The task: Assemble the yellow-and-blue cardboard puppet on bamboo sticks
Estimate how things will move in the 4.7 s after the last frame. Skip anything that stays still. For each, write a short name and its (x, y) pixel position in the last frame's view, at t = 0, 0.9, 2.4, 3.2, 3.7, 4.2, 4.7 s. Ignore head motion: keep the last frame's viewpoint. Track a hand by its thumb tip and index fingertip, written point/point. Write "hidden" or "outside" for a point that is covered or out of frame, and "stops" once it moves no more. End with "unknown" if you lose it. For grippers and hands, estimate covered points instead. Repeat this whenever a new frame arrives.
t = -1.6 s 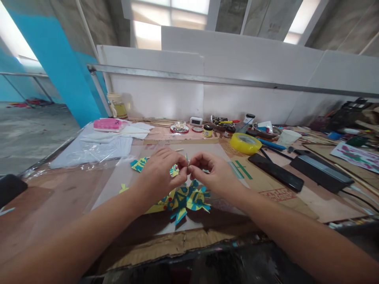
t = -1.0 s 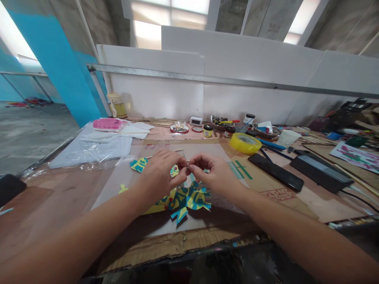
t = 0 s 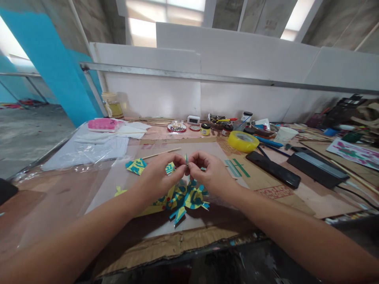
yellow-and-blue cardboard puppet: (178, 196) (177, 197) (174, 192) (167, 177) stops
left hand: (184, 167)/(184, 170) (182, 166)/(181, 170) (178, 160)/(179, 162) (144, 158)/(144, 157) (127, 152)/(128, 151) (155, 159)/(155, 160) (156, 162)/(158, 161)
right hand: (189, 166)/(189, 168) (188, 167)/(186, 168) (191, 160)/(188, 161) (208, 152)/(205, 151) (206, 153)/(204, 154) (209, 152)/(206, 153) (193, 129)/(195, 126)

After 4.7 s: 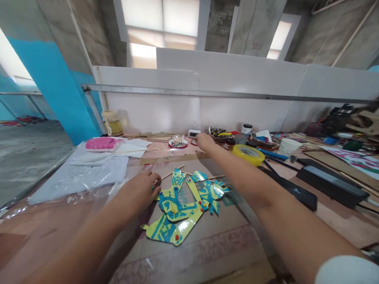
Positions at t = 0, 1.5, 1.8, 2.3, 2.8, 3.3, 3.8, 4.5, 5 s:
small red lid of metal fasteners: (194, 143) (185, 202) (185, 202) (184, 203) (184, 203) (184, 203) (184, 203) (180, 203) (190, 155)
left hand: (158, 186)/(160, 184) (159, 186)/(161, 182) (160, 185)/(160, 182) (160, 185)/(160, 181) (160, 185)/(160, 181) (172, 180)/(172, 181) (179, 178)/(179, 185) (166, 171)/(164, 177) (166, 178)/(164, 181)
right hand: (195, 145)/(196, 142) (195, 191)/(190, 192) (188, 189)/(182, 192) (185, 195)/(182, 196) (183, 196)/(180, 199) (181, 186)/(180, 188) (181, 182)/(174, 181) (187, 213)/(188, 215) (192, 161)/(193, 162)

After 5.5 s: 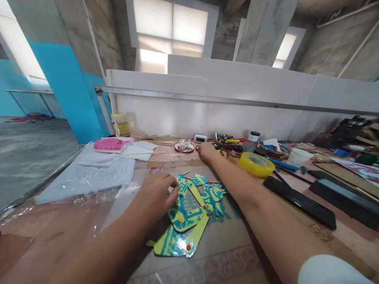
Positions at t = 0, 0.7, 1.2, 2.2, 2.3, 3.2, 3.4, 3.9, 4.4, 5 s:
left hand: (177, 187)/(176, 191) (198, 202)/(193, 204) (202, 207)/(197, 208) (200, 207)/(197, 208) (201, 207)/(198, 207) (204, 209)/(204, 213) (200, 213)/(199, 214) (201, 206)/(200, 207) (179, 181)/(176, 178) (159, 180)/(156, 184)
right hand: (197, 154)/(199, 150) (200, 201)/(197, 201) (206, 207)/(202, 207) (206, 210)/(204, 209) (206, 210)/(204, 209) (209, 214)/(209, 210) (207, 214)/(206, 211) (209, 209)/(207, 210) (210, 195)/(208, 194) (204, 208)/(202, 207)

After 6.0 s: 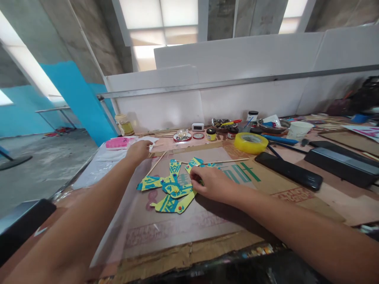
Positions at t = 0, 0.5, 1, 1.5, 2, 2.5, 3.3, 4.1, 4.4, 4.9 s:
yellow-and-blue cardboard puppet: (173, 188) (173, 188) (173, 188) (173, 188) (173, 188) (173, 188) (183, 184) (178, 171) (175, 172) (165, 178)
short thin pale stick: hidden hidden hidden (182, 164) (184, 166) (193, 163) hidden (258, 182) (258, 182) hidden
left hand: (148, 148)/(152, 145) (157, 146)/(157, 146) (179, 157)/(180, 158) (182, 175)/(189, 175) (180, 176)/(187, 177) (183, 176)/(186, 171) (163, 208)/(174, 187) (179, 195)/(184, 186) (169, 198)/(196, 199) (199, 215)/(214, 201)
right hand: (195, 182)/(193, 183) (196, 184)/(193, 185) (195, 168)/(196, 168) (191, 176)/(194, 175) (189, 175)/(194, 176) (202, 157)/(205, 157) (206, 156)/(209, 155) (201, 181)/(198, 181) (199, 181)/(197, 182) (196, 180)/(194, 180)

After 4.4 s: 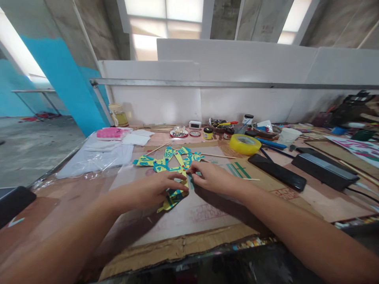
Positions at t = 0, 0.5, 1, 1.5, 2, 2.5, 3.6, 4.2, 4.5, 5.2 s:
yellow-and-blue cardboard puppet: (174, 165) (163, 170) (149, 166) (136, 168) (136, 168) (133, 170) (132, 172) (132, 171) (132, 172) (129, 173)
left hand: (164, 192)/(191, 194) (193, 209)/(208, 196) (194, 174)/(191, 176) (184, 164)/(174, 170) (184, 166)/(186, 169) (184, 167)/(186, 170) (186, 172)/(185, 172) (183, 172)/(183, 174) stops
right hand: (195, 176)/(193, 177) (192, 175)/(190, 176) (200, 157)/(200, 158) (195, 167)/(194, 167) (195, 170)/(193, 171) (194, 170)/(190, 174) (190, 171)/(190, 172) (190, 170)/(189, 171) (190, 170)/(189, 172) (188, 172)/(188, 176)

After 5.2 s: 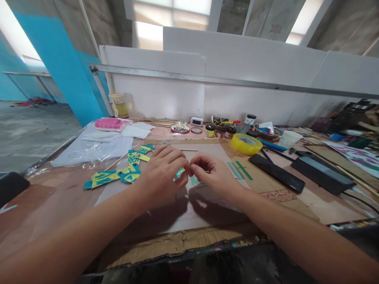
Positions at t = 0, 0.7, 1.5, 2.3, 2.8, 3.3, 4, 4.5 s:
left hand: (185, 169)/(185, 170) (187, 167)/(184, 170) (187, 166)/(186, 170) (193, 166)/(190, 169) (190, 168)/(188, 169) (188, 172)/(189, 169) stops

